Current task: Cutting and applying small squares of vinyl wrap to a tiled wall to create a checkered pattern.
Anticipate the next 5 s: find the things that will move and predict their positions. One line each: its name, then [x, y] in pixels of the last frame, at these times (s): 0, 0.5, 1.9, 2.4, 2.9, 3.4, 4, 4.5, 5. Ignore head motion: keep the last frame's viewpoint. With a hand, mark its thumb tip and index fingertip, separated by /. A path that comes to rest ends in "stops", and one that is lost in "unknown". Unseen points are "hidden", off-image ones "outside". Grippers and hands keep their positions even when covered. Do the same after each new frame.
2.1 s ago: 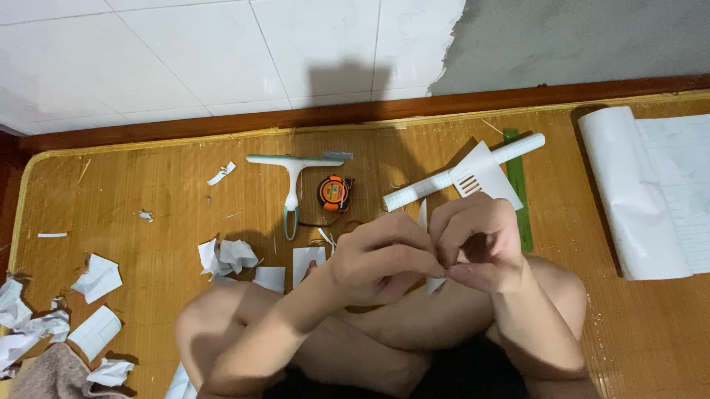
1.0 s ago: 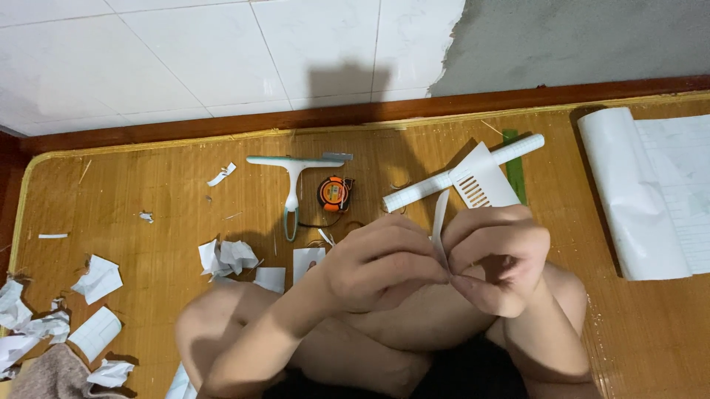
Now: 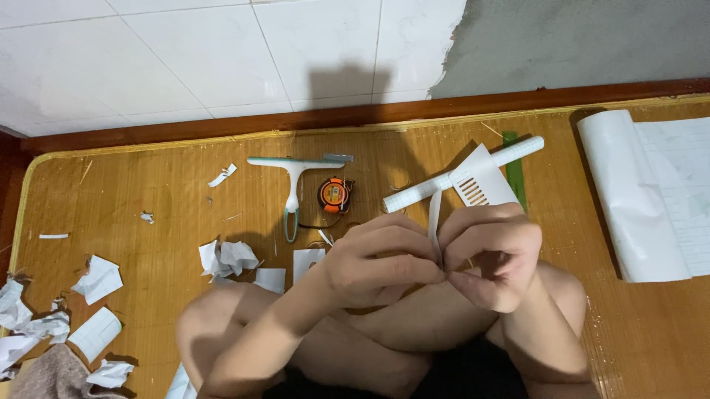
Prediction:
yellow vinyl square: [436, 235] [436, 233] [434, 236] [433, 237] [431, 238] [433, 239] [432, 240] [429, 245] [427, 249]
left hand: [437, 257]/[447, 281] [430, 256]/[445, 279] [436, 261]/[443, 284] [430, 261]/[444, 286] [435, 260]/[442, 289] [428, 260]/[440, 292] [427, 259]/[440, 290] [414, 283]/[448, 301] [412, 276]/[445, 305]
right hand: [441, 279]/[455, 278] [445, 278]/[453, 279] [442, 278]/[456, 280] [443, 279]/[455, 281] [442, 282]/[455, 283] [442, 285]/[455, 286] [440, 282]/[454, 286] [447, 293]/[456, 288] [446, 307]/[452, 293]

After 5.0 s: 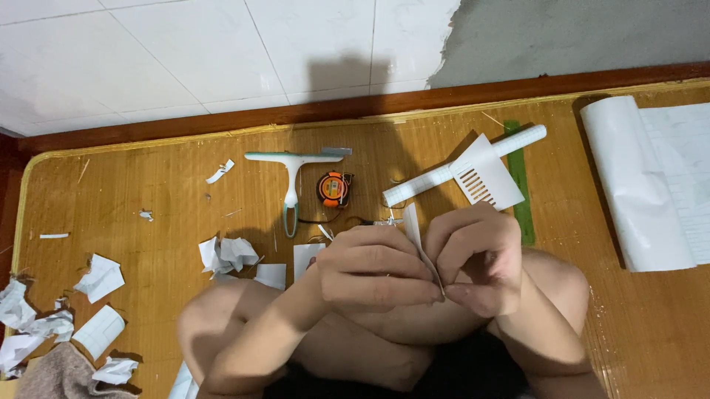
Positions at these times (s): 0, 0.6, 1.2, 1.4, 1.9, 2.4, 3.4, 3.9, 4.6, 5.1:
yellow vinyl square: [422, 246] [419, 244] [418, 243] [417, 243] [417, 239] [415, 233] [413, 233] [413, 233] [411, 229] [412, 225]
left hand: [405, 275]/[440, 303] [413, 266]/[442, 305] [410, 267]/[439, 305] [410, 267]/[439, 305] [417, 271]/[434, 299] [410, 260]/[438, 291] [402, 262]/[437, 298] [404, 271]/[433, 300] [402, 264]/[438, 290] [420, 259]/[440, 279]
right hand: [442, 304]/[449, 290] [434, 297]/[448, 289] [435, 296]/[447, 289] [435, 299]/[447, 292] [449, 293]/[449, 286] [435, 291]/[447, 284] [432, 291]/[446, 284] stops

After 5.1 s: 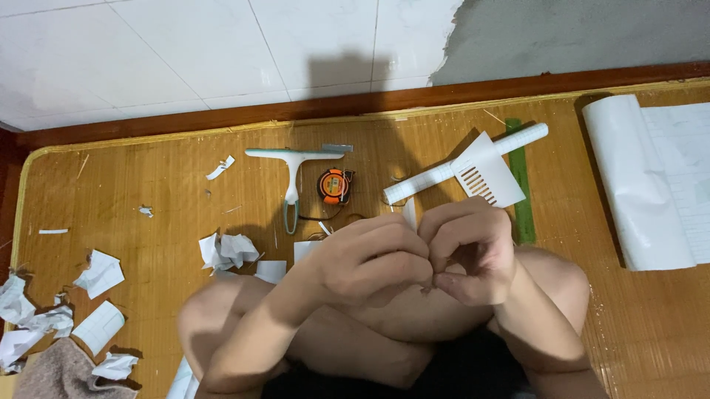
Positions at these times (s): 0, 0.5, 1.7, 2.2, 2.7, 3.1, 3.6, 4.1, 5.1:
yellow vinyl square: [413, 223] [405, 219] [384, 199] [385, 199] [386, 202] [383, 201] [385, 199] [380, 186] [418, 182]
left hand: [421, 258]/[441, 277] [425, 259]/[434, 276] [402, 245]/[418, 243] [414, 252]/[419, 259] [409, 252]/[419, 265] [405, 255]/[420, 258] [412, 254]/[420, 256] [405, 214]/[407, 238] [402, 202]/[380, 231]
right hand: [428, 289]/[442, 280] [435, 281]/[444, 274] [431, 238]/[429, 228] [432, 238]/[435, 230] [430, 238]/[438, 237] [429, 237]/[434, 233] [427, 232]/[436, 233] [424, 224]/[429, 224] [422, 223]/[450, 228]

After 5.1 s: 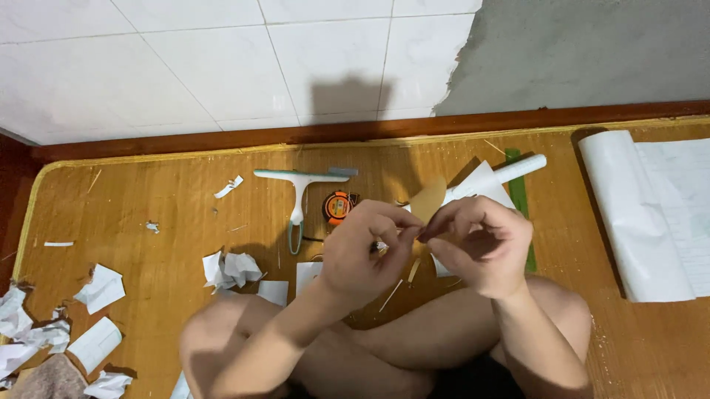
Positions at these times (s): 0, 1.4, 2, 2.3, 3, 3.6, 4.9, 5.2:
yellow vinyl square: [426, 205] [390, 187] [379, 179] [332, 173] [411, 210] [520, 288] [621, 318] [564, 282]
white backing paper square: hidden [412, 207] [435, 183] [429, 169] hidden hidden hidden hidden
left hand: [411, 223]/[390, 249] [391, 206]/[365, 230] [371, 190]/[343, 199] [337, 174]/[302, 151] [381, 214]/[398, 226] [508, 369]/[506, 336] [648, 364]/[610, 298] [517, 306]/[485, 241]
right hand: [429, 244]/[455, 250] [445, 222]/[451, 217] [450, 192]/[457, 203] [455, 172]/[453, 182] [445, 184]/[446, 168] [540, 261]/[599, 254] [569, 295]/[633, 264] [534, 279]/[593, 239]

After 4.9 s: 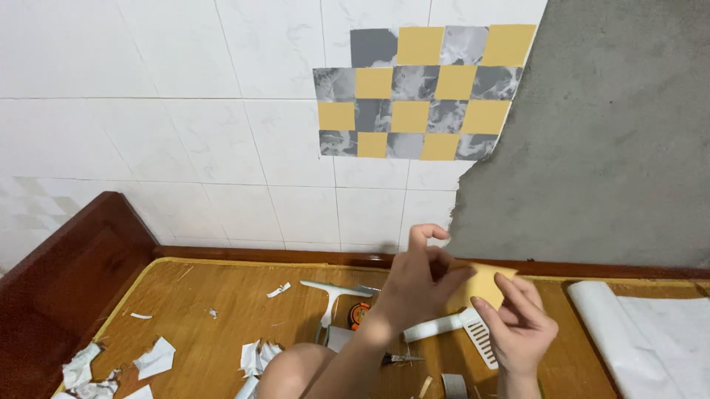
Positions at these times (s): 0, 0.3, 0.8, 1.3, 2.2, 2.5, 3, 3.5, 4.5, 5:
yellow vinyl square: [481, 286] [452, 265] [396, 242] [354, 159] [336, 69] [335, 71] [337, 74] [333, 75] stops
left hand: [468, 275]/[443, 239] [423, 262]/[406, 228] [372, 249]/[374, 235] [353, 174]/[348, 151] [324, 86]/[325, 63] [320, 83]/[324, 61] [323, 89]/[327, 69] [319, 88]/[323, 67] [320, 87]/[321, 66] [317, 86]/[303, 72]
right hand: [479, 303]/[501, 277] [451, 283]/[471, 255] [402, 254]/[407, 235] [367, 174]/[370, 154] [351, 75]/[351, 55] [350, 80]/[349, 62] [352, 83]/[350, 65] [347, 86]/[346, 66] [347, 86]/[347, 64] [345, 84]/[343, 71]

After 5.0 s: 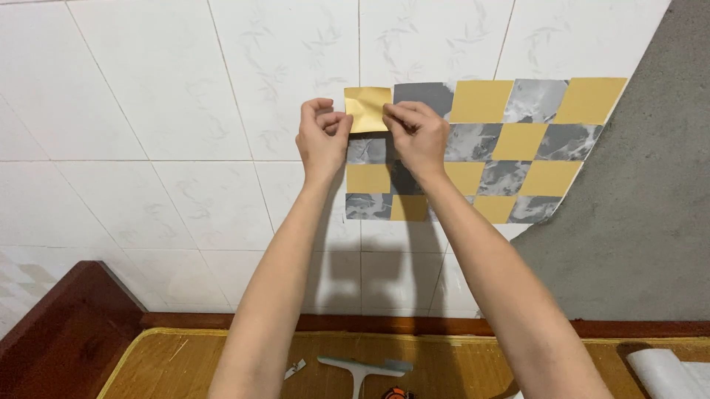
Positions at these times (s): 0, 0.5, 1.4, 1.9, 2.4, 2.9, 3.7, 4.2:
left hand: [350, 121]/[332, 103] [351, 119]/[335, 109] [353, 118]/[333, 107] [353, 118]/[333, 108] [352, 113]/[333, 109] [357, 111]/[335, 109] [372, 142]/[363, 93] [377, 161]/[354, 102]
right hand: [386, 118]/[386, 102] [389, 120]/[390, 108] [387, 117]/[387, 100] [386, 117]/[385, 100] [385, 116]/[383, 100] [383, 114]/[382, 97] [371, 142]/[374, 91] [382, 155]/[381, 105]

